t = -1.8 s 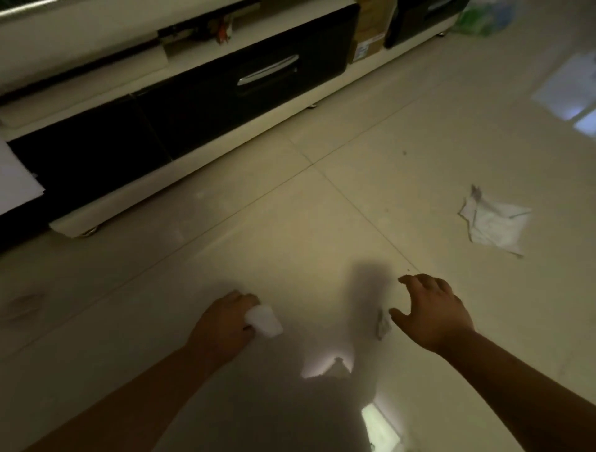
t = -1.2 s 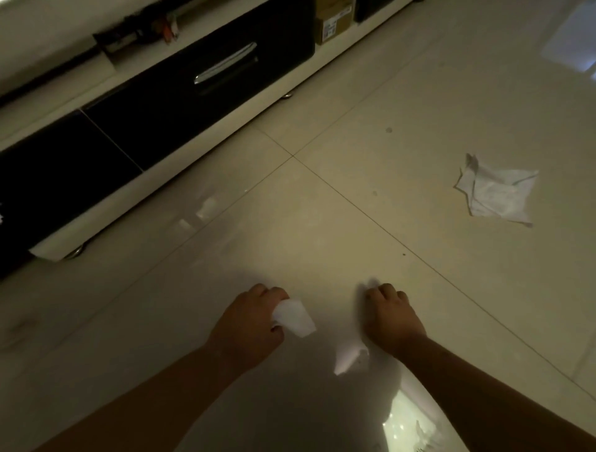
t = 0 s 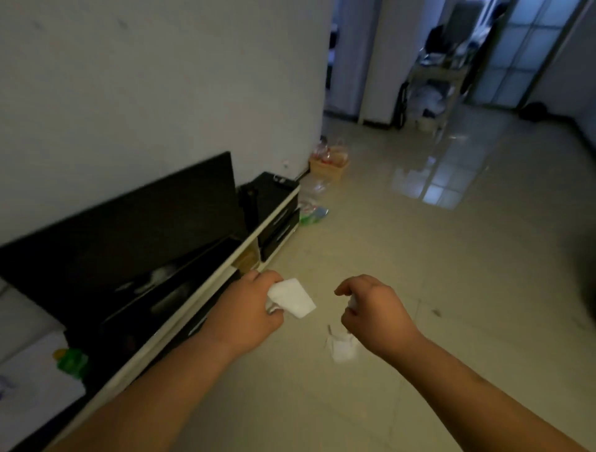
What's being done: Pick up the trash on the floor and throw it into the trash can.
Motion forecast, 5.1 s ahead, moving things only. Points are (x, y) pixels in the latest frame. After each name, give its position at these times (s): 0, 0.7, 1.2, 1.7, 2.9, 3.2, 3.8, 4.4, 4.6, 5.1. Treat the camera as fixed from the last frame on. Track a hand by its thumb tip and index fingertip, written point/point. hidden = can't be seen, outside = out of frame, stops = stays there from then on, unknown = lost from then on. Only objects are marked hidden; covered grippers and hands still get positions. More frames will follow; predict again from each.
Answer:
folded white tissue: (291, 297) outside hidden hidden outside outside outside hidden hidden hidden
small crumpled tissue scrap: (352, 303) outside hidden hidden outside outside hidden hidden hidden hidden
left hand: (281, 310)/(284, 283) (582, 420)/outside unknown
right hand: (354, 315)/(337, 294) outside unknown

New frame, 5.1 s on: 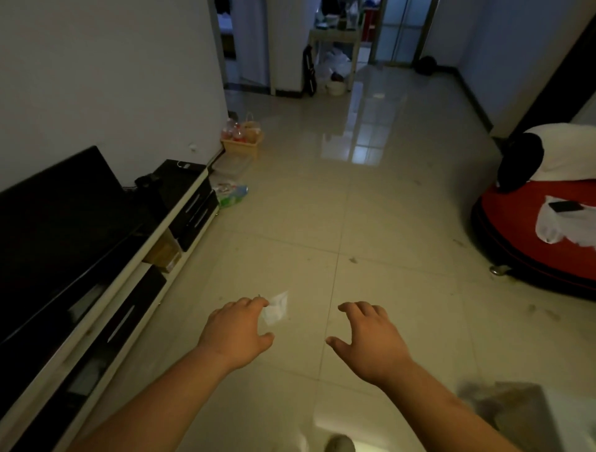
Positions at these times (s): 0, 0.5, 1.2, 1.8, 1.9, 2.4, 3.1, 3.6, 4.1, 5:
large white tissue: (276, 308) (276, 308) (276, 308) (274, 309) (274, 310) (267, 302) (265, 302) (286, 269) (353, 178) outside
left hand: (276, 332)/(269, 299) (264, 255)/(258, 240) (265, 286)/(265, 276) (268, 307)/(271, 302) (269, 305)/(270, 302) (261, 297)/(260, 296) (260, 301)/(259, 294) (270, 269)/(268, 258) (330, 166)/(329, 157) (543, 264)/(581, 261)
right hand: (328, 336)/(340, 305) (292, 247)/(301, 231) (273, 287)/(279, 274) (273, 306)/(279, 291) (273, 307)/(279, 292) (265, 309)/(271, 289) (270, 304)/(270, 300) (291, 272)/(291, 267) (359, 182)/(360, 174) outside

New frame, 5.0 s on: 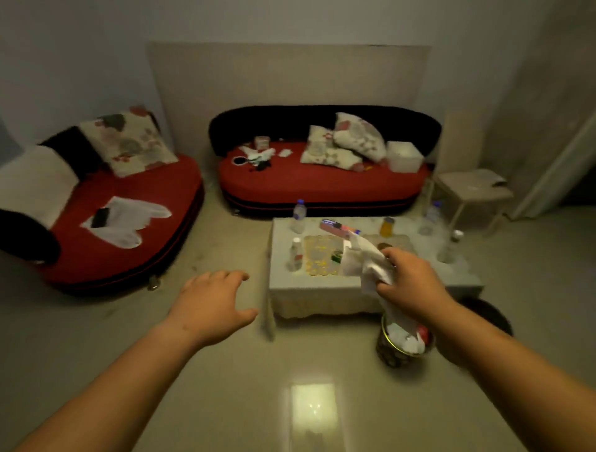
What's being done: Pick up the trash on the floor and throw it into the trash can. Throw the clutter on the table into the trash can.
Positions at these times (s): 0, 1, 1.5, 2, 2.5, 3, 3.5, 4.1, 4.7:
large white tissue: (369, 266) (467, 263) (424, 301) (403, 320) (414, 316) stops
left hand: (260, 308)/(248, 274) (435, 258)/(432, 245) (411, 292)/(406, 284) (396, 309)/(393, 301) (411, 263)/(405, 253) (383, 214)/(371, 202) (321, 210)/(310, 201) (310, 228)/(302, 223) (302, 246)/(298, 240)
right hand: (378, 286)/(374, 262) (471, 276)/(473, 264) (428, 305)/(430, 299) (405, 323)/(411, 316) (442, 274)/(446, 265) (418, 214)/(415, 202) (349, 199)/(349, 186) (332, 208)/(332, 199) (331, 220)/(330, 214)

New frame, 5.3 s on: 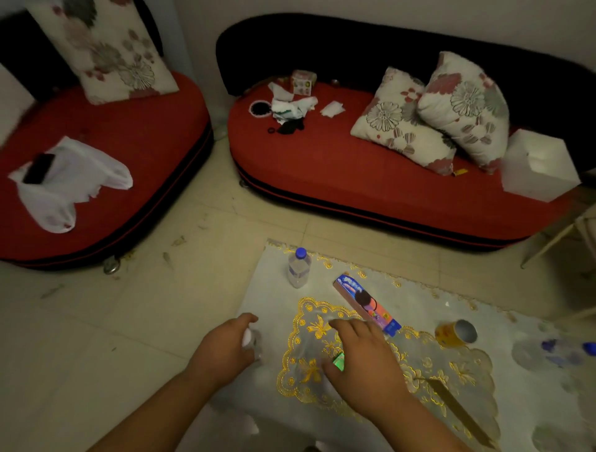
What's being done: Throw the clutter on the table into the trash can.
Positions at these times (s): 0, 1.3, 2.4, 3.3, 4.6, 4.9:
white-capped bottle with red label: (250, 342) (242, 300) (293, 248) hidden outside outside
blue-capped clear water bottle: (299, 267) (298, 267) (392, 285) hidden outside outside
left hand: (262, 358)/(258, 321) (246, 298)/(245, 270) (296, 247)/(310, 192) unknown
right hand: (322, 360)/(328, 322) (287, 266)/(296, 249) (387, 293)/(430, 245) unknown

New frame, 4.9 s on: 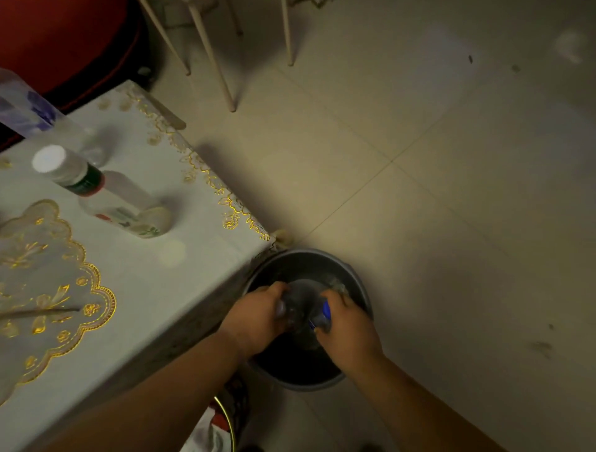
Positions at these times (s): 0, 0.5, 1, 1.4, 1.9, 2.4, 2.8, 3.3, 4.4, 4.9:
white-capped bottle with red label: (288, 312) (305, 294) hidden hidden hidden hidden hidden hidden hidden hidden
blue-capped clear water bottle: (319, 315) (291, 355) stops
left hand: (292, 320)/(288, 287) (274, 340)/(275, 299) outside unknown
right hand: (313, 328)/(322, 292) (337, 345)/(347, 308) outside/(144, 311) unknown

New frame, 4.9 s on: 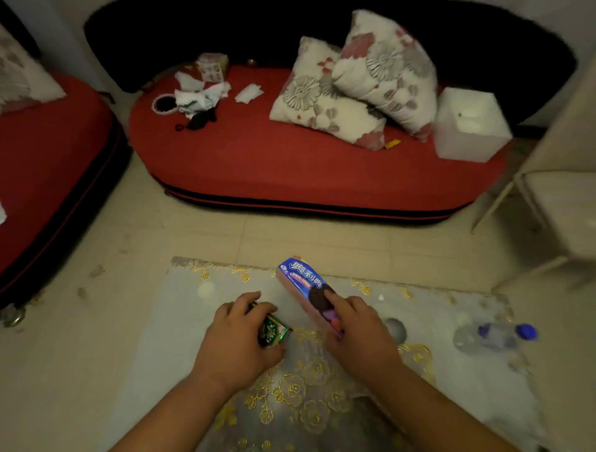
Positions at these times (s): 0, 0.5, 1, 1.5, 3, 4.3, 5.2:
small green box: (271, 329) (525, 417) outside outside hidden hidden hidden
pink and blue Oreo box: (314, 294) outside outside outside outside hidden outside
left hand: (284, 349)/(276, 307) outside/(559, 389) unknown
right hand: (328, 334)/(329, 291) outside unknown

